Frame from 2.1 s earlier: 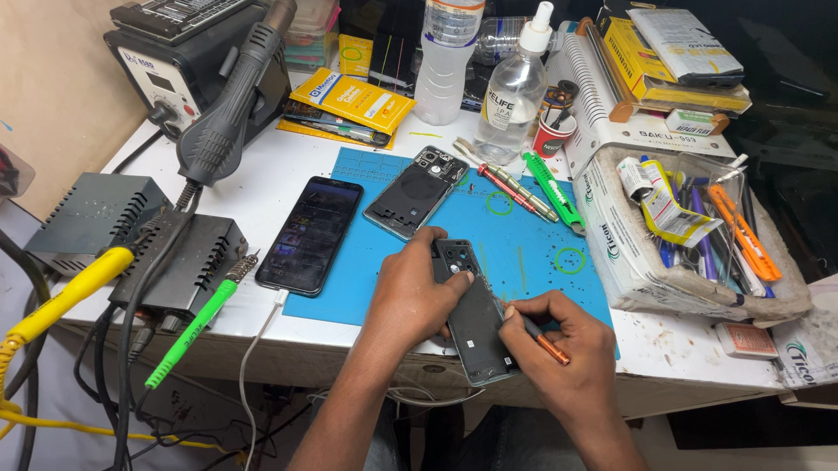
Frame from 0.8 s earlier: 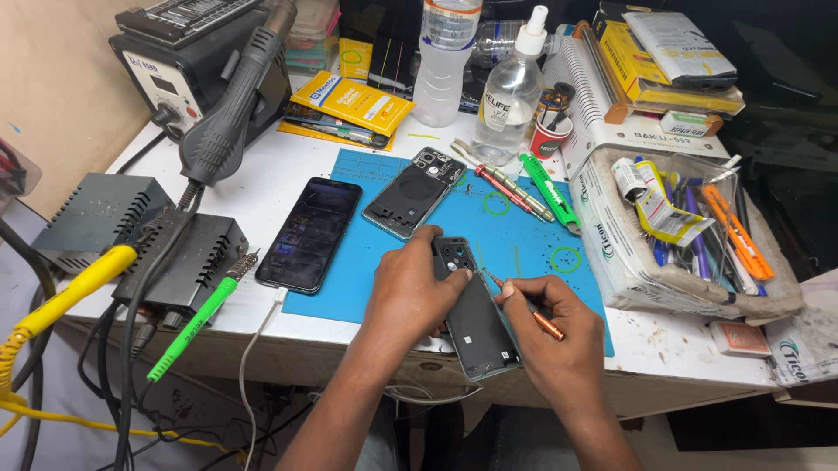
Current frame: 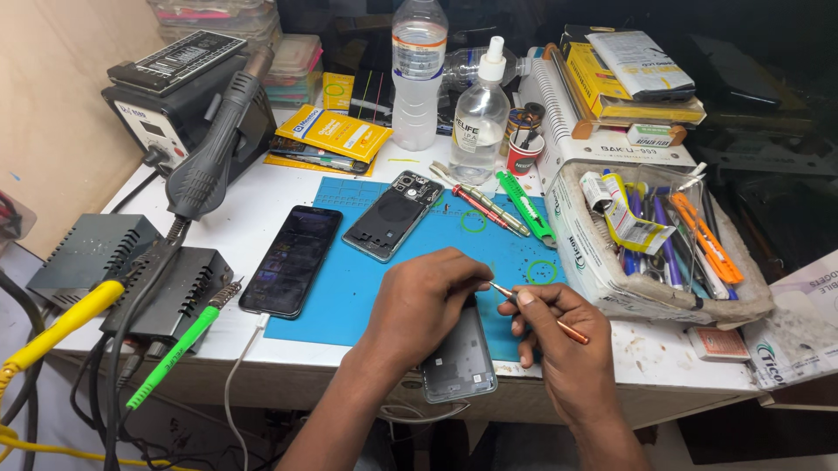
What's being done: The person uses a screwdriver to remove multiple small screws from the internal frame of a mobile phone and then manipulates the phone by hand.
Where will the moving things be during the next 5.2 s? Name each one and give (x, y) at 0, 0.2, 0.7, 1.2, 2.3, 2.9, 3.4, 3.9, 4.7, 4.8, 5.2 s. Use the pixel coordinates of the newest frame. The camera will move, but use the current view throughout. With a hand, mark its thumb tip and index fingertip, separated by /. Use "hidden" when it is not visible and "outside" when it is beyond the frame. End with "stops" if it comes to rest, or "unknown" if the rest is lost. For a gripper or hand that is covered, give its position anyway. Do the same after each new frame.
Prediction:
dark gray phone back cover: (457, 343) (457, 343) (457, 343) (457, 343) (451, 326) (451, 327) (449, 328) (448, 329) (453, 329) (455, 328) (457, 316)
copper-handled precision screwdriver: (542, 314) (541, 312) (549, 317) (567, 315) (501, 322) (493, 304) (507, 286) (520, 280) (541, 271) (543, 268) (555, 344)
left hand: (481, 283)/(488, 273) (473, 276)/(476, 270) (463, 256)/(452, 261) (510, 247)/(486, 242) (464, 317)/(405, 262) (462, 316)/(405, 267) (462, 318)/(404, 269) (463, 317)/(404, 269) (463, 314)/(401, 264) (462, 314)/(402, 261) (445, 284)/(412, 239)
right hand: (527, 298)/(515, 299) (529, 298)/(517, 297) (534, 299)/(531, 289) (560, 297)/(554, 286) (478, 306)/(485, 301) (465, 295)/(469, 277) (480, 284)/(485, 270) (473, 293)/(477, 274) (508, 262)/(527, 252) (508, 261)/(515, 239) (522, 329)/(524, 318)

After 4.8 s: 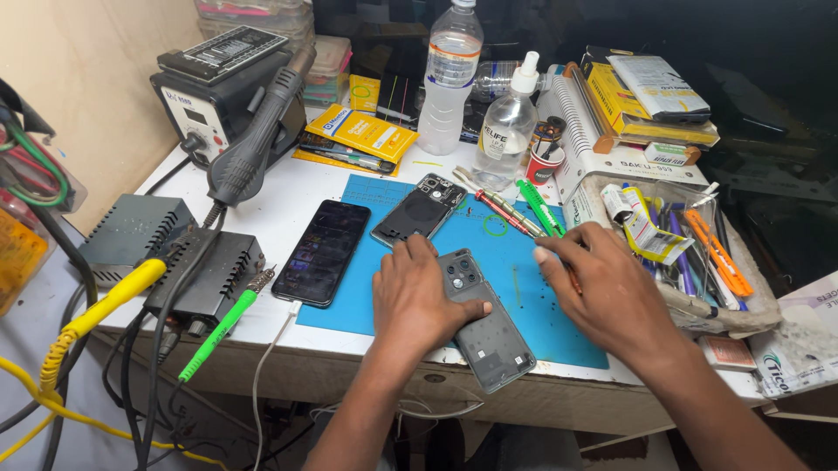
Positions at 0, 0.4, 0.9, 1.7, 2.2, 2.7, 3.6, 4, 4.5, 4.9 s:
copper-handled precision screwdriver: (570, 270) (576, 344) (566, 375) (538, 374) (560, 377) (551, 374) (553, 374) (543, 360) (546, 367) (551, 369)
left hand: (486, 310)/(430, 257) (470, 281)/(438, 236) (468, 276)/(444, 244) (471, 278)/(444, 248) stops
right hand: (537, 261)/(542, 240) (544, 328)/(545, 318) (533, 357)/(536, 352) (518, 346)/(533, 349) (533, 355)/(537, 357) (525, 345)/(533, 352) (524, 344)/(538, 349) stops

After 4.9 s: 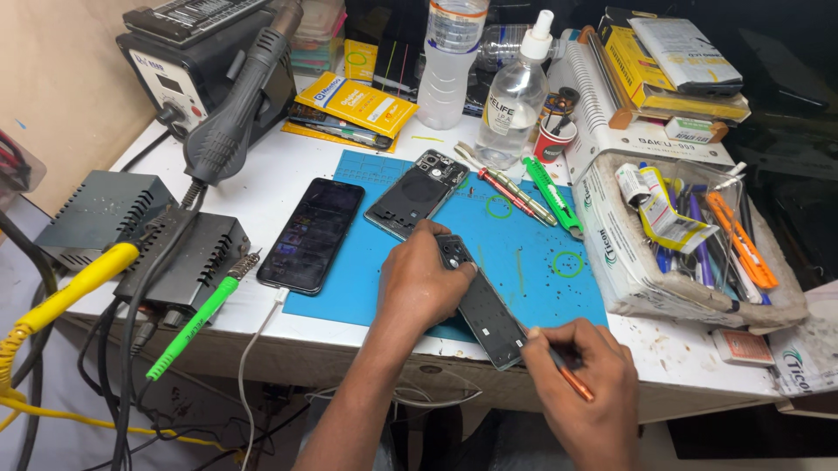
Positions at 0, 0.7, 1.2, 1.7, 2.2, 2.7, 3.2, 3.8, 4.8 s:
copper-handled precision screwdriver: (559, 366) (569, 370) (541, 333) (555, 351) (556, 338) (537, 325) (544, 340) (549, 345) (532, 319)
right hand: (529, 333)/(542, 339) (536, 341)/(546, 347) (519, 317)/(530, 318) (524, 324)/(537, 328) (528, 315)/(538, 321) (509, 306)/(522, 309) (513, 312)/(527, 316) (520, 321)/(531, 326) (505, 299)/(517, 301)

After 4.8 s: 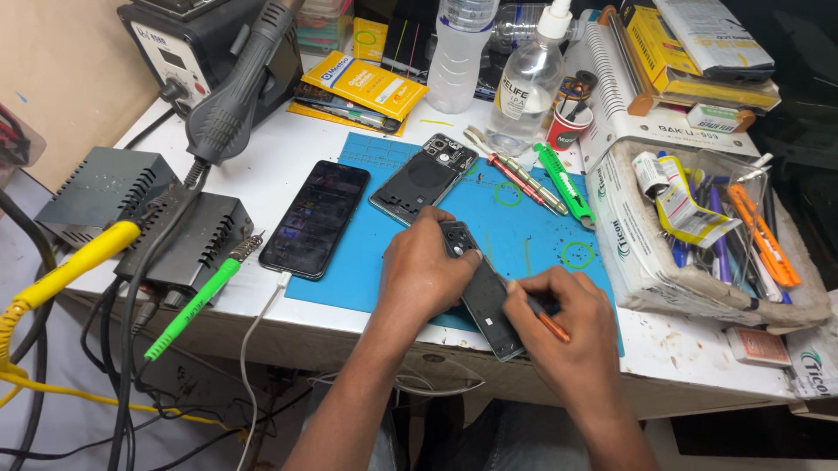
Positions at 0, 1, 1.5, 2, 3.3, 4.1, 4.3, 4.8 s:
dark gray phone back cover: (482, 292) (483, 290) (500, 325) (507, 350) (502, 332) (501, 329) (501, 328) (500, 337)
copper-handled precision screwdriver: (540, 311) (603, 324) (585, 345) (597, 332) (555, 320) (571, 317) stops
left hand: (476, 254)/(445, 221) (481, 249)/(453, 208) (504, 276)/(475, 221) (503, 298)/(473, 240) (495, 287)/(463, 237) stops
right hand: (512, 290)/(525, 293) (562, 307)/(560, 281) (543, 324)/(545, 336) (539, 327)/(541, 312) (517, 310)/(521, 291) (530, 309)/(526, 294) (525, 312)/(528, 294) (524, 318)/(528, 307)

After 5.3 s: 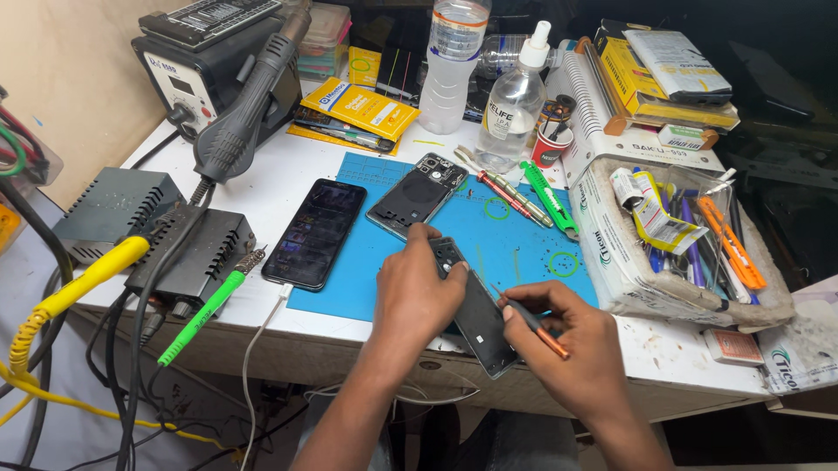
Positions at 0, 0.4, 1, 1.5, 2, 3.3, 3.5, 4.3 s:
right hand: (511, 316)/(511, 297) (499, 307)/(504, 298) (493, 306)/(502, 301) (500, 299)/(505, 298) (497, 296)/(502, 298) (496, 292)/(501, 294) stops

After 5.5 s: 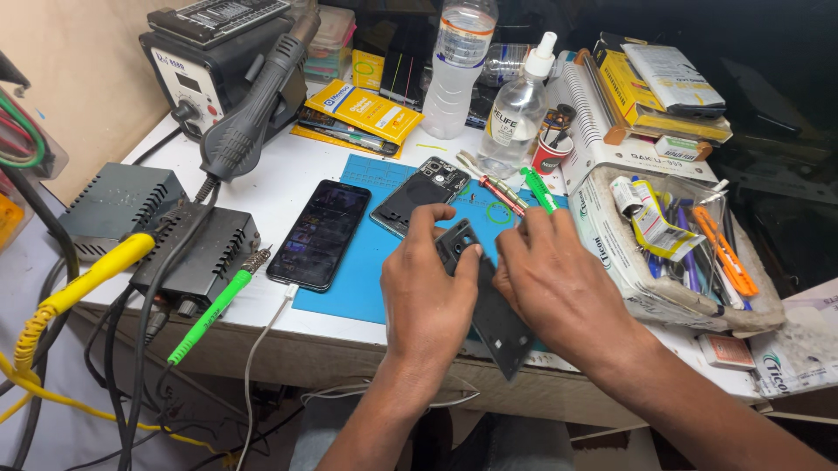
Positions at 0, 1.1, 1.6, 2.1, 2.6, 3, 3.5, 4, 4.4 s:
dark gray phone back cover: (483, 301) (451, 298) stops
copper-handled precision screwdriver: hidden (556, 317) (535, 337) stops
left hand: (473, 248)/(447, 215) (492, 285)/(470, 231) (478, 295)/(458, 244) stops
right hand: (499, 270)/(513, 248) (533, 305)/(528, 290) (505, 327)/(504, 319) stops

